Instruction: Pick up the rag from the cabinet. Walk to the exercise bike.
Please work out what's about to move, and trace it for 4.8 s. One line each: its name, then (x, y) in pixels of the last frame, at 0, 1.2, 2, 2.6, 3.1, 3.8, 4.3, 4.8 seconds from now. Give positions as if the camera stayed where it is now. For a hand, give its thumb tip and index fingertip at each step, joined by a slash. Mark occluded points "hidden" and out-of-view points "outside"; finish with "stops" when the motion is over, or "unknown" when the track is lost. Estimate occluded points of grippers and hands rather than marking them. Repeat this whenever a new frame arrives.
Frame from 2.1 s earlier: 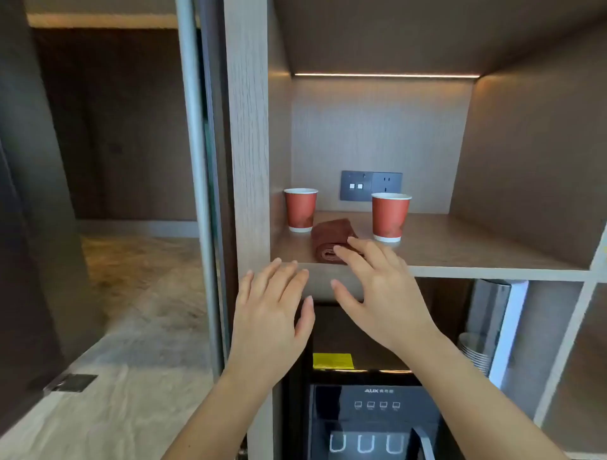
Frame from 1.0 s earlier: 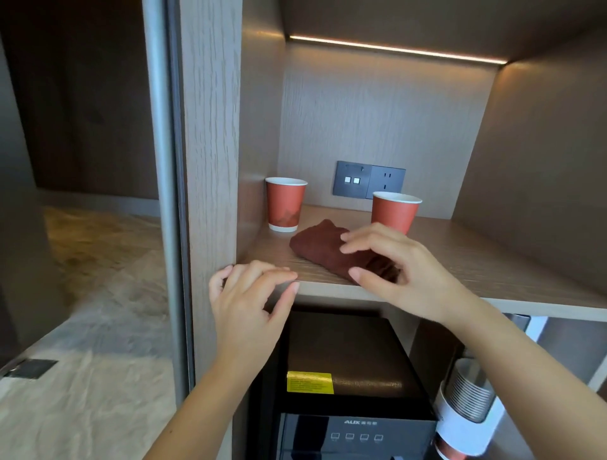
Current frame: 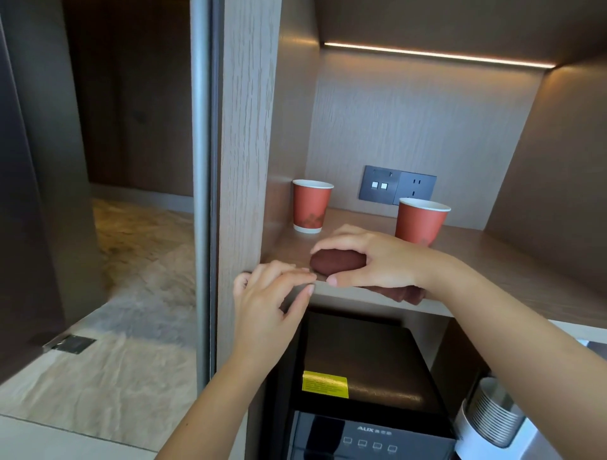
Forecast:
dark brown folded rag: (349, 264) (33, 456) hidden hidden hidden hidden hidden hidden
left hand: (311, 281)/(317, 278) outside unknown
right hand: (324, 279)/(306, 252) outside unknown

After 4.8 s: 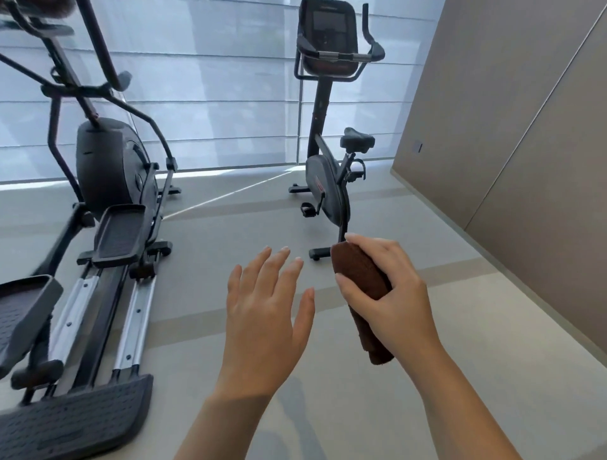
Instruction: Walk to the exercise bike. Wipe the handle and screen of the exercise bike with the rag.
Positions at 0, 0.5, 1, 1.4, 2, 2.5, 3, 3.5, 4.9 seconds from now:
dark brown folded rag: (363, 283) (309, 145) (285, 102) (278, 74) (297, 55) (294, 32) (300, 17) stops
left hand: (306, 286)/(296, 263) (288, 146)/(285, 141) (266, 104)/(265, 102) (264, 75)/(265, 74) (285, 57)/(286, 55) (283, 37)/(285, 34) (291, 23)/(291, 16) (297, 19)/(297, 12) (298, 22)/(300, 16)
right hand: (336, 278)/(342, 237) (295, 144)/(302, 123) (276, 101)/(281, 87) (272, 74)/(275, 61) (291, 53)/(295, 45) (290, 31)/(294, 23) (296, 16)/(299, 7) (295, 22)/(298, 11) (299, 22)/(298, 12)

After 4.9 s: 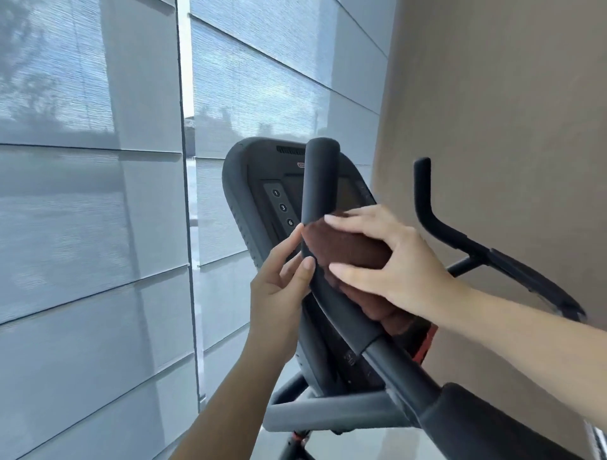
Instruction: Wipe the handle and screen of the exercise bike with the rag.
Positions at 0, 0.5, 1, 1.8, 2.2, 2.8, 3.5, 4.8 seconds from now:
dark brown folded rag: (356, 256) (359, 215) (327, 213) (325, 258) (288, 201) (299, 181) (288, 194) (351, 274)
left hand: (315, 262)/(308, 225) (317, 263)/(305, 224) (307, 247)/(303, 221) (274, 240)/(293, 214) (274, 224)/(280, 207) (259, 233)/(275, 233) (253, 230)/(273, 233) (310, 250)/(297, 210)
right hand: (330, 266)/(320, 216) (346, 216)/(347, 168) (311, 211)/(323, 162) (336, 262)/(319, 204) (289, 208)/(293, 168) (300, 184)/(307, 153) (291, 197)/(295, 167) (335, 269)/(351, 213)

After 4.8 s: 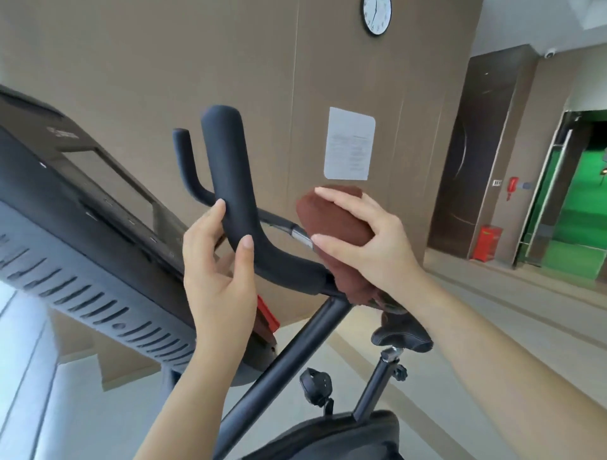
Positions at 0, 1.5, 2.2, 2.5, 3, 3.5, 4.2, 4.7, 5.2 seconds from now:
dark brown folded rag: (340, 230) (290, 220) (262, 173) (271, 203) (255, 193) (242, 175) (369, 252) (382, 267) (423, 263)
left hand: (243, 238)/(223, 198) (255, 233)/(224, 204) (243, 236)/(237, 209) (246, 238)/(235, 212) (243, 239)/(230, 214) (242, 240)/(238, 213) (269, 262)/(273, 230) (304, 275)/(304, 258) (363, 288)/(352, 276)
right hand: (312, 236)/(314, 186) (272, 238)/(269, 182) (261, 168)/(252, 128) (272, 210)/(259, 165) (252, 198)/(244, 151) (247, 156)/(228, 123) (371, 273)/(361, 264) (383, 285)/(375, 265) (413, 284)/(418, 262)

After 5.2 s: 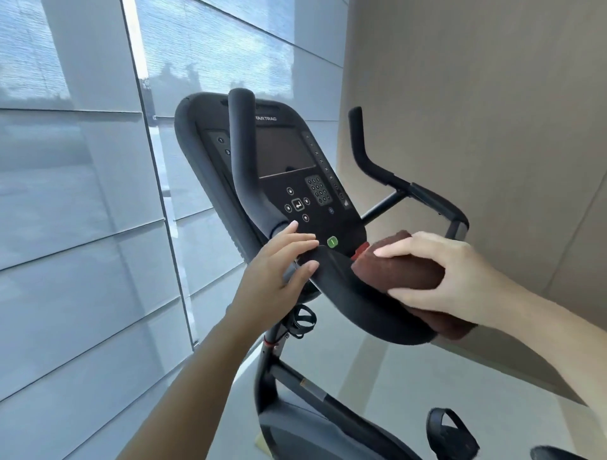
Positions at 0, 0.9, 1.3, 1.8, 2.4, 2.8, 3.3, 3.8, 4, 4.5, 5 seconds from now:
dark brown folded rag: (406, 275) (370, 259) (397, 252) (458, 291) (422, 295) (338, 247) (366, 289) (324, 275) (390, 318) (433, 244) (342, 282)
left hand: (312, 258)/(317, 244) (302, 258)/(314, 242) (300, 256)/(311, 243) (298, 256)/(312, 242) (301, 258)/(316, 241) (288, 241)/(303, 229) (296, 249)/(306, 236) stops
right hand: (378, 293)/(363, 257) (356, 275)/(338, 236) (383, 267)/(371, 230) (458, 311)/(428, 286) (426, 317)/(400, 286) (323, 258)/(311, 223) (353, 309)/(341, 264) (307, 284)/(323, 250) (372, 315)/(393, 282) (407, 233)/(440, 195) (316, 286)/(316, 237)

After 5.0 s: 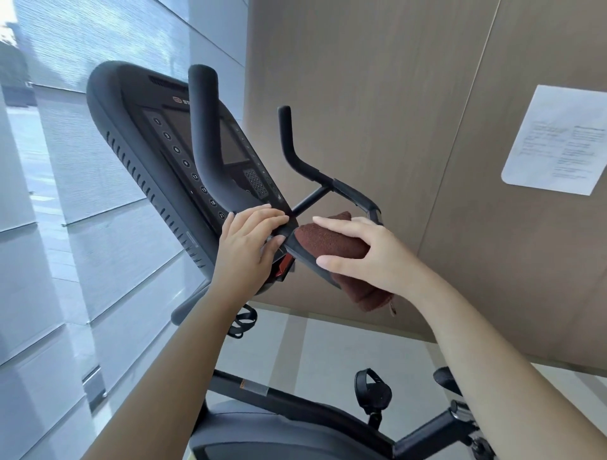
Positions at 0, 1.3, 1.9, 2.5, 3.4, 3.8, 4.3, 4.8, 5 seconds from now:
dark brown folded rag: (341, 251) (410, 259) (397, 263) (372, 249) (399, 260) (386, 247) (380, 246) (391, 251) (381, 240)
left hand: (278, 232)/(284, 220) (374, 279)/(341, 254) (373, 278)/(351, 264) (358, 286)/(313, 265) (385, 276)/(355, 265) (391, 270)/(373, 263) (388, 268)/(372, 269) stops
right hand: (318, 259)/(312, 216) (397, 268)/(388, 242) (393, 271)/(377, 245) (365, 262)/(350, 238) (398, 273)/(381, 250) (387, 248)/(369, 226) (383, 251)/(368, 235) (398, 256)/(378, 240) (381, 237)/(366, 226)

